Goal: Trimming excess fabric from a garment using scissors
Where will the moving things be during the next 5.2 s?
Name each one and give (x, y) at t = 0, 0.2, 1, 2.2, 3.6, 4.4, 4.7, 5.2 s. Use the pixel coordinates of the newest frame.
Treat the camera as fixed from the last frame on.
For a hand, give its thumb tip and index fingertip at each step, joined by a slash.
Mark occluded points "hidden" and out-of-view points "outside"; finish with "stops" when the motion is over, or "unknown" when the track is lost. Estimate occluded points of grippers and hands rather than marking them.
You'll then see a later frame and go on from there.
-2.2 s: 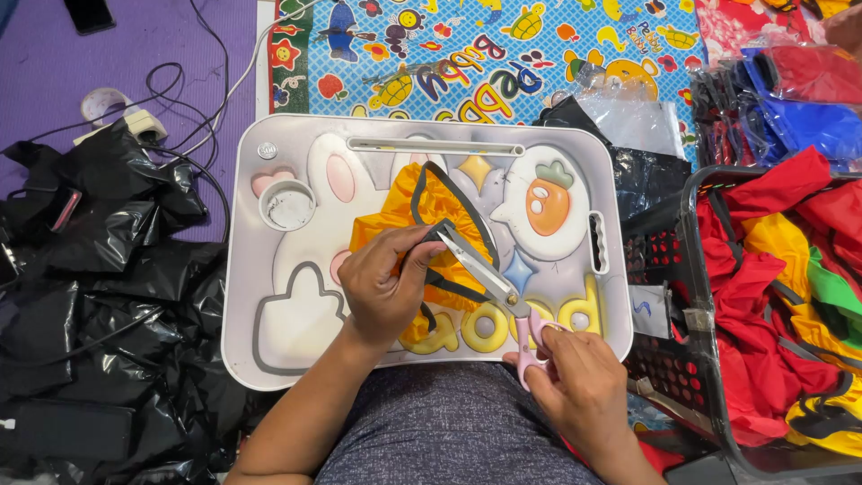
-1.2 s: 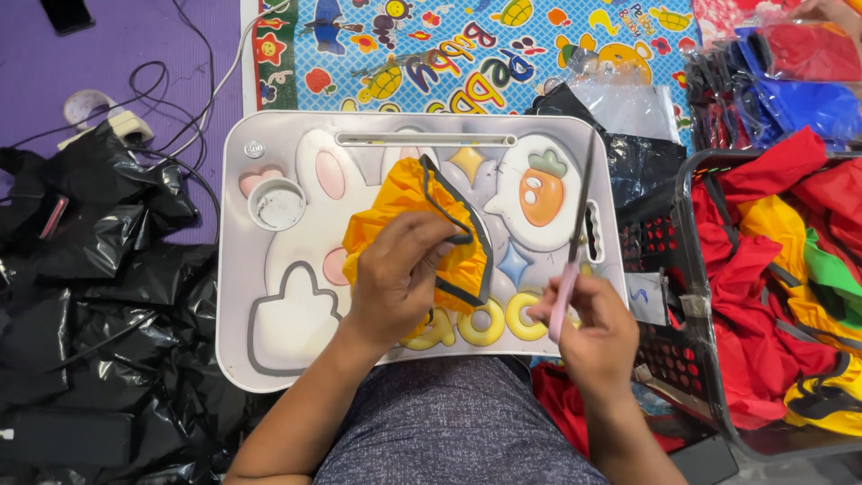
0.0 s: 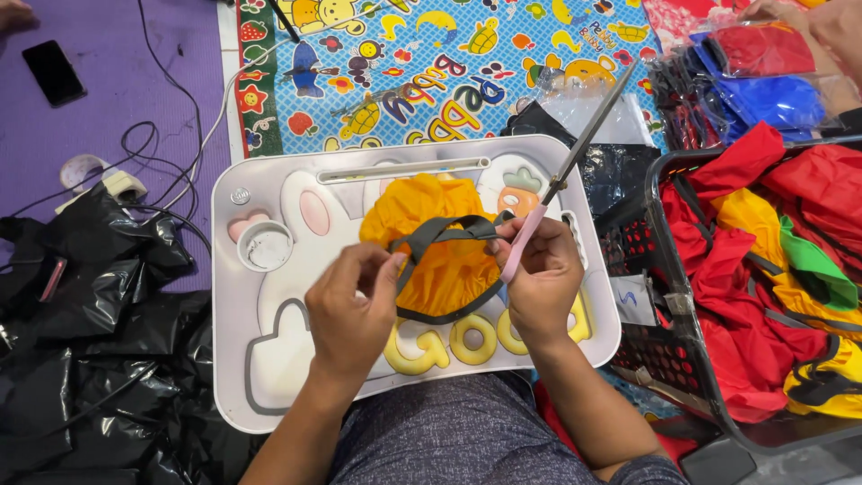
yellow fabric cap with dark trim: (434, 245) (427, 245) (426, 246) (422, 259) (411, 271) (407, 265) (412, 264) (412, 261)
pink-handled scissors: (556, 185) (544, 201) (559, 242) (520, 286) (503, 278) (499, 276) (499, 270) (517, 269)
left hand: (395, 254)/(391, 259) (451, 272)/(453, 283) (398, 239)/(403, 234) (418, 242)/(410, 219) (427, 248)/(416, 232) (428, 252)/(416, 236) (436, 253)/(422, 237) (438, 251)/(420, 235)
right hand: (489, 239)/(517, 225) (478, 253)/(505, 241) (554, 303)/(559, 284) (501, 353)/(535, 324) (504, 336)/(536, 321) (492, 338)/(530, 311) (492, 334)/(534, 308) (521, 330)/(534, 315)

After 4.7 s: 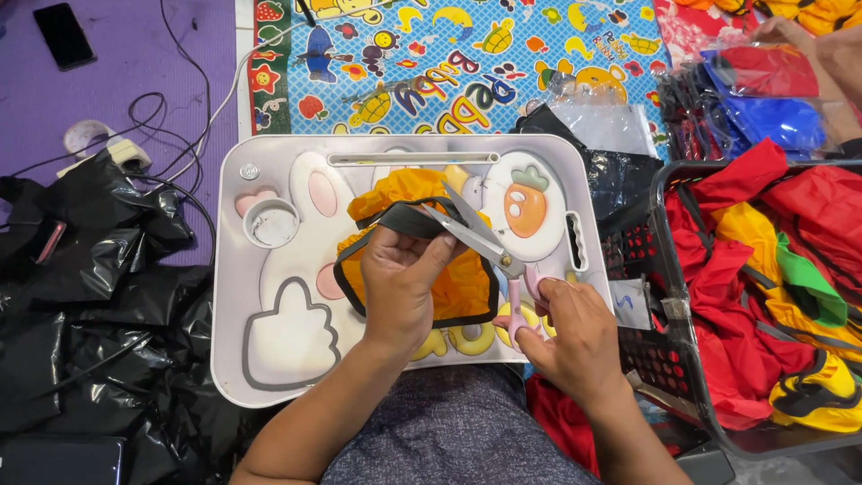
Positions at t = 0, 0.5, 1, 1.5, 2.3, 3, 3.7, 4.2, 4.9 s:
yellow fabric cap with dark trim: (424, 245) (424, 242) (424, 244) (423, 243) (427, 233) stops
pink-handled scissors: (506, 260) (523, 262) (501, 264) (501, 258) (502, 133) (565, 136) (513, 252) (518, 245) (518, 244)
left hand: (450, 236)/(437, 219) (451, 234)/(434, 218) (450, 238)/(432, 218) (445, 230)/(429, 214) (453, 214)/(447, 197) (451, 204)/(438, 189) (455, 208)/(446, 194) (462, 211)/(451, 198) (458, 214)/(448, 198)
right hand: (495, 322)/(539, 299) (523, 322)/(537, 308) (494, 318)/(529, 295) (506, 309)/(530, 298) (465, 193)/(483, 182) (502, 201)/(527, 193) (512, 305)/(542, 280) (532, 292)/(548, 273) (544, 284)/(550, 271)

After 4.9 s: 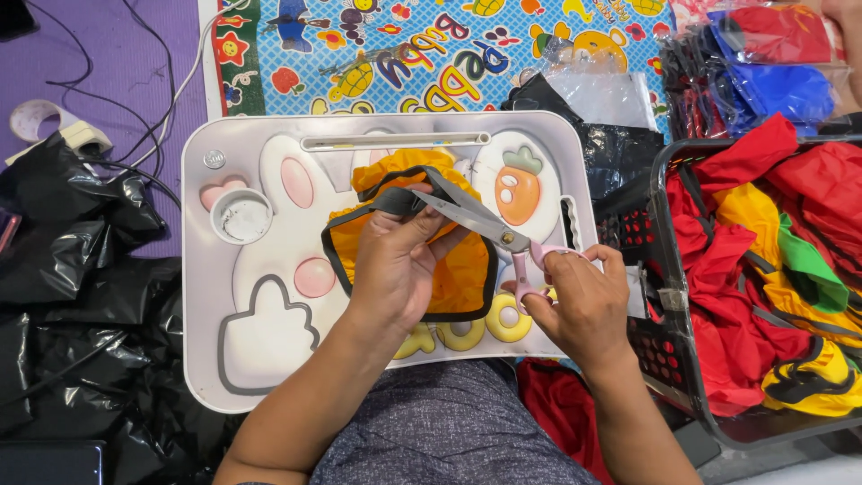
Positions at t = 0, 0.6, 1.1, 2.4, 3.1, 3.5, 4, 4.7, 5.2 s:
pink-handled scissors: (508, 238) (503, 236) (501, 237) (516, 235) (508, 243) (509, 238) (505, 230) (512, 120) (513, 102)
left hand: (442, 210)/(430, 192) (446, 212)/(436, 192) (443, 207)/(432, 193) (445, 206)/(436, 197) (449, 208)/(437, 199) (451, 205)/(440, 195) (445, 204)/(436, 190) (450, 193)/(443, 184) (433, 190)/(425, 189)
right hand: (536, 280)/(542, 268) (506, 288)/(532, 270) (507, 281)/(532, 274) (514, 289)/(540, 277) (507, 297)/(540, 279) (513, 290)/(542, 274) (525, 278)/(536, 268) (460, 206)/(494, 182) (452, 196)/(482, 170)

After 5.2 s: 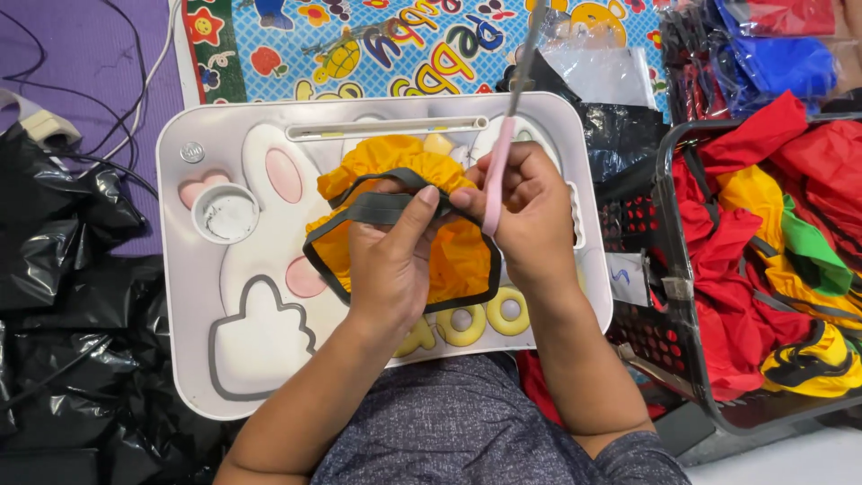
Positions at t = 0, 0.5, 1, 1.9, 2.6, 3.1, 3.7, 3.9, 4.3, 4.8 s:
pink-handled scissors: (517, 88) (554, 104) (564, 92) (536, 85) (569, 96) (534, 207) (527, 223) (522, 222) (507, 234) (507, 218)
left hand: (431, 187)/(422, 185) (409, 175)/(396, 171) (419, 187)/(399, 180) (416, 176)/(394, 160) (450, 181)/(436, 175) (423, 181)/(409, 168) (418, 185)/(416, 178) (416, 186)/(415, 181) (423, 186)/(423, 185) (415, 189)/(416, 184)
right hand: (452, 192)/(484, 163) (472, 191)/(505, 176) (485, 173)/(518, 161) (463, 183)/(501, 161) (476, 187)/(523, 164) (508, 271)/(559, 245) (545, 261)/(561, 253) (550, 258)/(556, 255) (507, 298)/(515, 278) (507, 271)/(540, 250)

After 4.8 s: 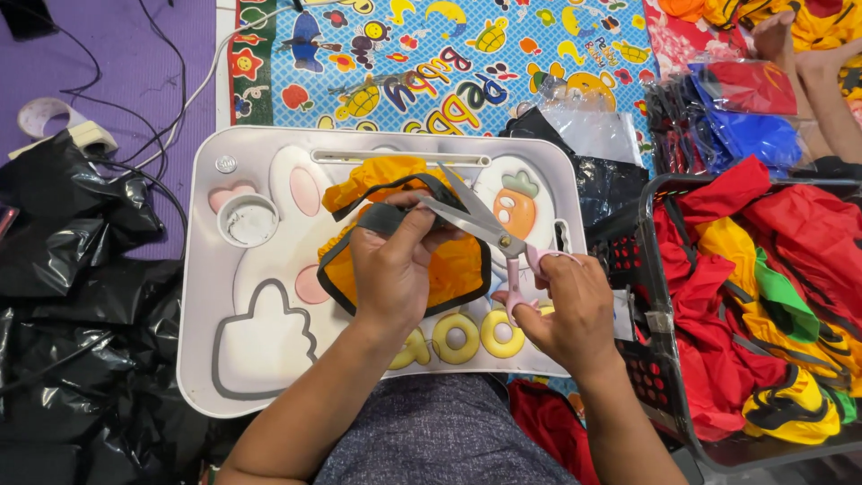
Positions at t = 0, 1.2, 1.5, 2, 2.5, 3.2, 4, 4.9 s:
pink-handled scissors: (505, 241) (502, 249) (496, 248) (527, 249) (500, 249) (493, 244) (524, 238) (501, 248)
left hand: (428, 205)/(428, 201) (417, 209)/(422, 201) (421, 212)/(427, 201) (419, 206)/(418, 195) (417, 209)/(416, 195) (411, 208)/(408, 195) (411, 207)/(408, 196) (419, 216)/(416, 206)
right hand: (503, 289)/(533, 271) (497, 291)/(527, 281) (505, 294)/(523, 287) (511, 297)/(545, 289) (499, 289)/(526, 280) (497, 288)/(523, 280) (504, 295)/(542, 280) (501, 305)/(516, 298)

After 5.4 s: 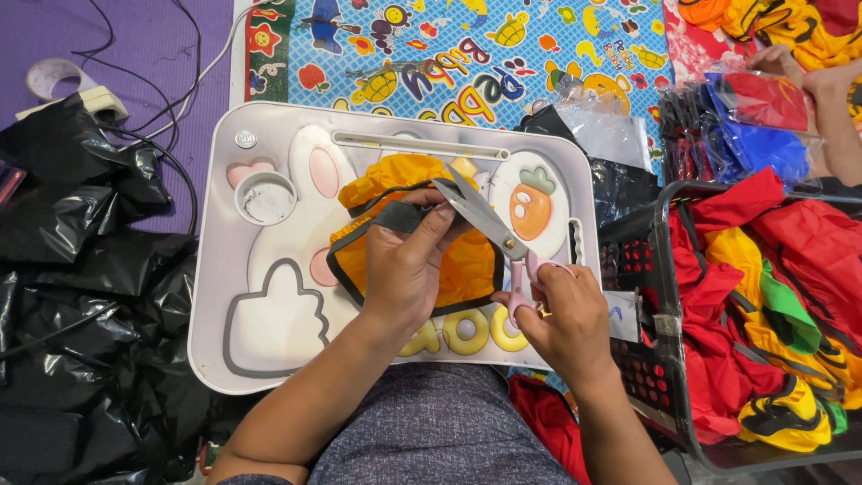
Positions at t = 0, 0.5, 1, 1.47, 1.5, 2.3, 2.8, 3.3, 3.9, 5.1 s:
pink-handled scissors: (510, 244) (518, 243) (516, 251) (510, 246) (510, 246) (510, 247) (508, 251) (570, 218) (527, 135) (586, 140)
left hand: (450, 207)/(448, 199) (442, 203)/(441, 197) (442, 203)/(442, 190) (438, 204)/(439, 192) (438, 204)/(439, 191) (444, 206)/(443, 192) (446, 209)/(441, 195) (444, 208)/(440, 192) (467, 221)/(450, 189) (447, 227)/(429, 221)
right hand: (502, 292)/(536, 288) (508, 298)/(536, 292) (506, 294)/(540, 287) (503, 287)/(535, 286) (503, 288)/(534, 287) (504, 294)/(535, 294) (500, 303)/(531, 315) (510, 287)/(533, 270) (467, 214)/(484, 203) (507, 205)/(530, 193)

